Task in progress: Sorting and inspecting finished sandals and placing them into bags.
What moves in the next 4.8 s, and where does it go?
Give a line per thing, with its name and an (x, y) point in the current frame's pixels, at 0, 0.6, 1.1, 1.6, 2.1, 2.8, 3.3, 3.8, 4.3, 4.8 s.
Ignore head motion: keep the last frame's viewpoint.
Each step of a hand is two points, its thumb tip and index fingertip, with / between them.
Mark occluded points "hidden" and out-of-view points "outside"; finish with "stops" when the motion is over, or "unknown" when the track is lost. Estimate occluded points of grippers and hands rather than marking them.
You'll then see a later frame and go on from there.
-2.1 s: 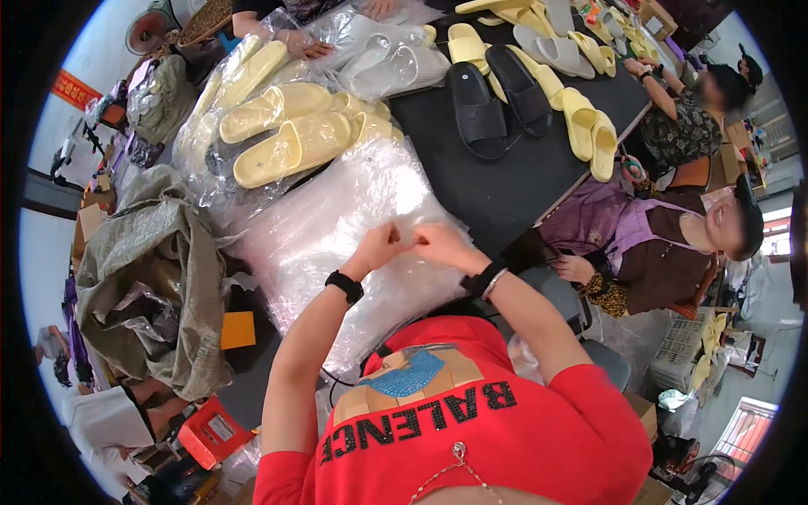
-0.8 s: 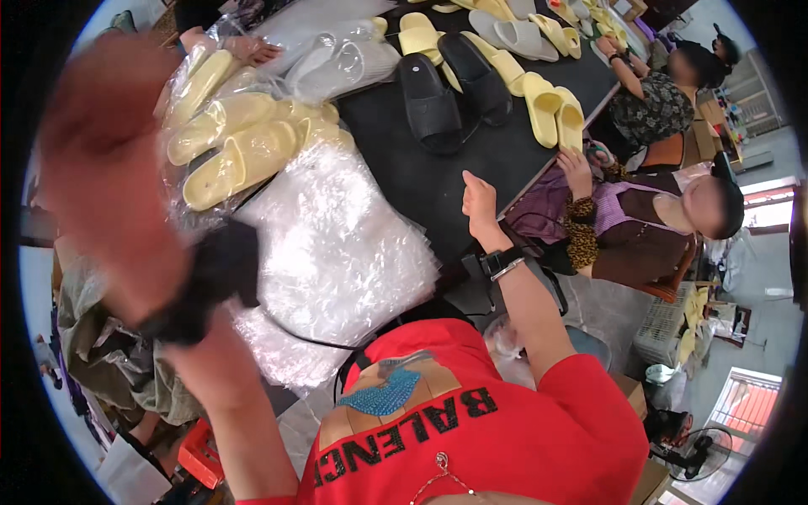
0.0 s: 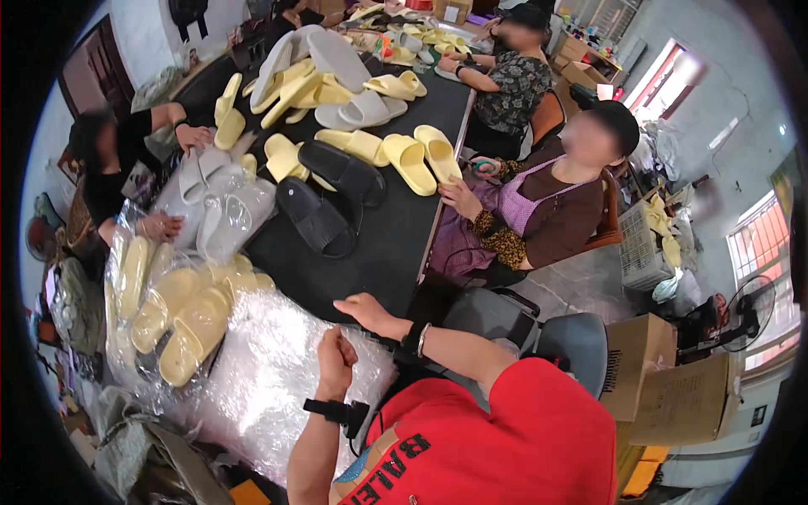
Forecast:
stack of clear plastic bags: (284, 385) (284, 385) (284, 385) (286, 406) (289, 400) (297, 380) (301, 372) stops
left hand: (334, 327)/(336, 343) (340, 319)/(353, 320) (253, 336)/(260, 320) (268, 444)/(255, 428) (288, 454)/(268, 469) (278, 446)/(253, 450) (178, 477)/(163, 477) outside (193, 503)/outside unknown
right hand: (335, 303)/(354, 317) (361, 279)/(358, 288) (374, 269)/(363, 263) (342, 346)/(337, 310) (335, 344)/(333, 316) (345, 323)/(340, 289) (350, 409)/(316, 377) (347, 420)/(311, 393) (397, 281)/(370, 280) (467, 245)/(442, 234)

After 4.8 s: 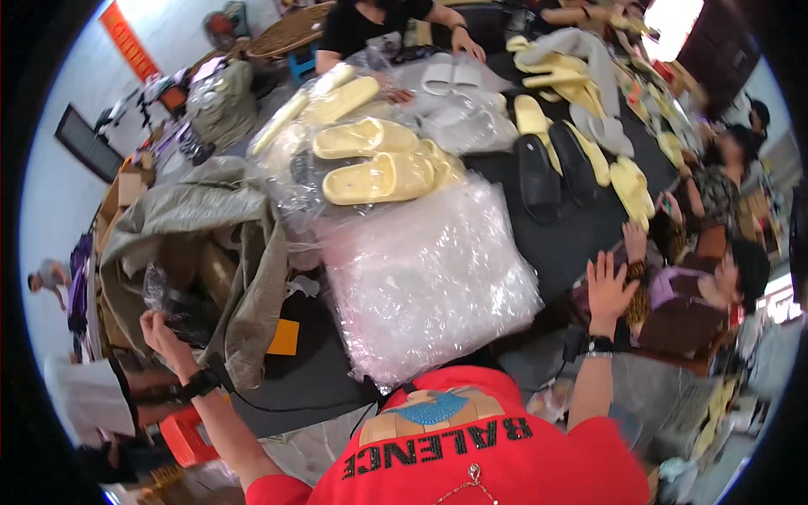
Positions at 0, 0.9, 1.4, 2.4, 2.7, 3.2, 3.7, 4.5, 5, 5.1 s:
pair of black sandals: (187, 316) (434, 281) (495, 229) (440, 252) (437, 249) (433, 249) (427, 253) (441, 262) (433, 265) (425, 265)
clear plastic bag: (177, 307) (500, 257) (534, 229) (464, 258) (460, 256) (455, 261) (446, 261) (446, 253) stops
left hand: (159, 313)/(158, 312) (360, 238)/(353, 225) (440, 288)/(457, 285) (394, 307)/(391, 283) (393, 304)/(387, 285) (382, 291)/(375, 278) (373, 301)/(371, 281) (443, 274)/(433, 255) (418, 278)/(415, 267) (412, 279)/(412, 264)
right hand: (639, 279)/(624, 260) (635, 282)/(620, 263) (633, 262)/(617, 247) (495, 272)/(501, 251) (472, 278)/(487, 239) (454, 282)/(473, 238) (453, 278)/(466, 239) (515, 261)/(517, 256) (527, 252)/(523, 255) (524, 255)/(520, 257)

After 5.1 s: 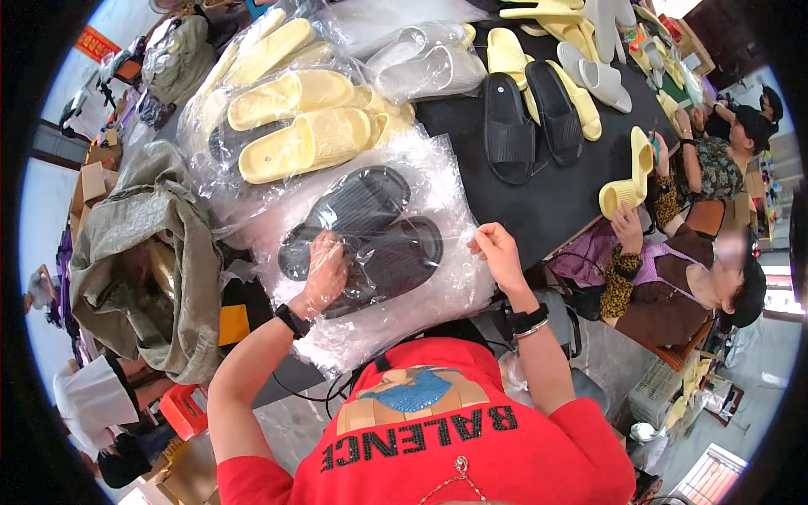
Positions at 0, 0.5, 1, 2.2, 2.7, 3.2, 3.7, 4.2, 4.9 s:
pair of black sandals: (362, 242) (316, 269) (187, 261) (762, 375) (696, 135) (680, 107) stops
clear plastic bag: (383, 240) (396, 240) (369, 256) hidden hidden hidden hidden hidden hidden
left hand: (347, 262)/(345, 245) (316, 280)/(316, 266) (172, 302)/(160, 277) (449, 245)/(467, 228) (381, 235)/(381, 208) (318, 279)/(294, 259) (352, 315)/(334, 281) (321, 316)/(312, 289) (322, 308)/(299, 293)
right hand: (479, 234)/(475, 235) (508, 233)/(501, 230) (488, 262)/(481, 253) (510, 274)/(505, 229) (510, 171)/(524, 145) unknown

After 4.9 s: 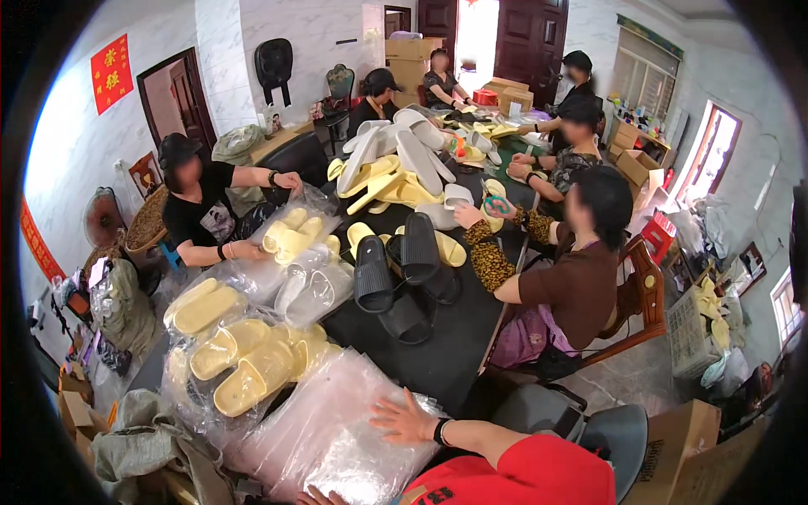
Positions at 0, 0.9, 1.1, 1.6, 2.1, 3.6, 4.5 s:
left hand: (333, 492)/(308, 487) (334, 493)/(307, 488) (302, 502)/(282, 504) (307, 492)/(294, 493) (306, 484)/(299, 483) unknown

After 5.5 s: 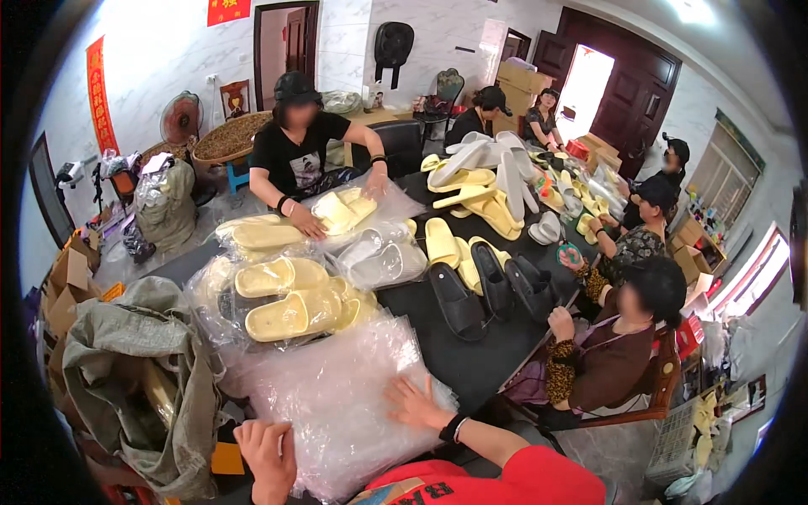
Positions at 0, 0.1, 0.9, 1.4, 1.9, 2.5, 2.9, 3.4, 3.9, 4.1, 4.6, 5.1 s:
pair of yellow sandals: (158, 394) (158, 394) (158, 394) (157, 404) (133, 388) (121, 416) (338, 421) (344, 393) (353, 402) (350, 402) (341, 402) (351, 399)
clear plastic bag with white label: (158, 394) (158, 394) (158, 394) (157, 404) (133, 388) (124, 414) (339, 425) (344, 404) (350, 406) (351, 405) (341, 402) (348, 399)
left hand: (289, 437)/(285, 436) (282, 455)/(265, 438) (162, 459)/(158, 457) (183, 425)/(160, 413) (149, 423)/(124, 405) (140, 469)/(145, 445) (274, 437)/(301, 433) (301, 425)/(283, 410) (257, 448)/(243, 435) (274, 462)/(276, 459) (306, 438)/(306, 425) (336, 406)/(333, 390)
right hand: (389, 415)/(386, 391) (382, 420)/(380, 394) (380, 445)/(369, 418) (367, 440)/(358, 420) (369, 441)/(359, 420) (365, 438)/(358, 414) (379, 388)/(380, 369) (404, 387)/(404, 381) (406, 400)/(400, 388) (405, 389)/(409, 380) (397, 392)/(396, 381) (404, 381)/(404, 377)

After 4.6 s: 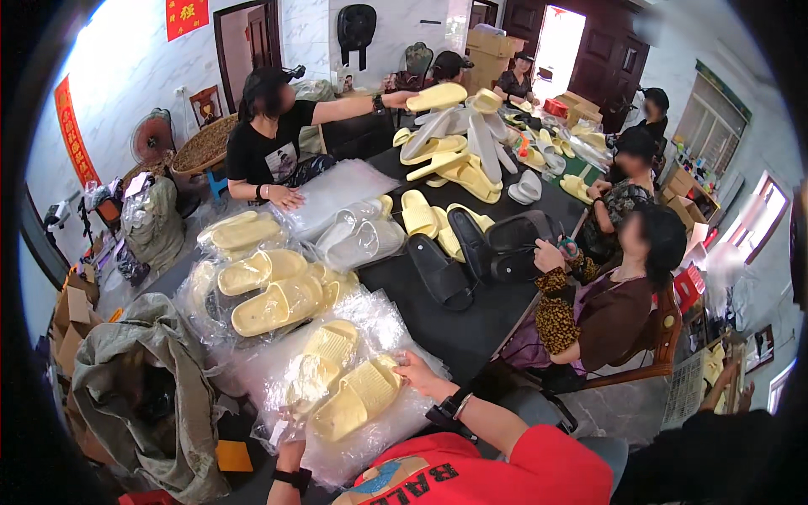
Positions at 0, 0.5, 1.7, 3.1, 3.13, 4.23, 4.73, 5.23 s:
pair of yellow sandals: (338, 383) (348, 380) (281, 440) (335, 401) (322, 402) (470, 238) stops
clear plastic bag with white label: (338, 383) (345, 379) (343, 398) (347, 390) (344, 387) (344, 391) (327, 404) (334, 395)
left hand: (308, 422)/(307, 409) (333, 387)/(329, 371) (281, 454)/(273, 441) (334, 409)/(332, 399) (324, 409)/(322, 398) (267, 419)/(265, 412) (280, 464)/(271, 460) (297, 452)/(261, 437)
right hand: (392, 368)/(391, 357) (397, 356)/(398, 352) (440, 348)/(440, 344) (437, 381)/(433, 377) (436, 382)/(433, 377) (417, 323)/(414, 318) (401, 399)/(397, 373) (423, 362)/(417, 345)

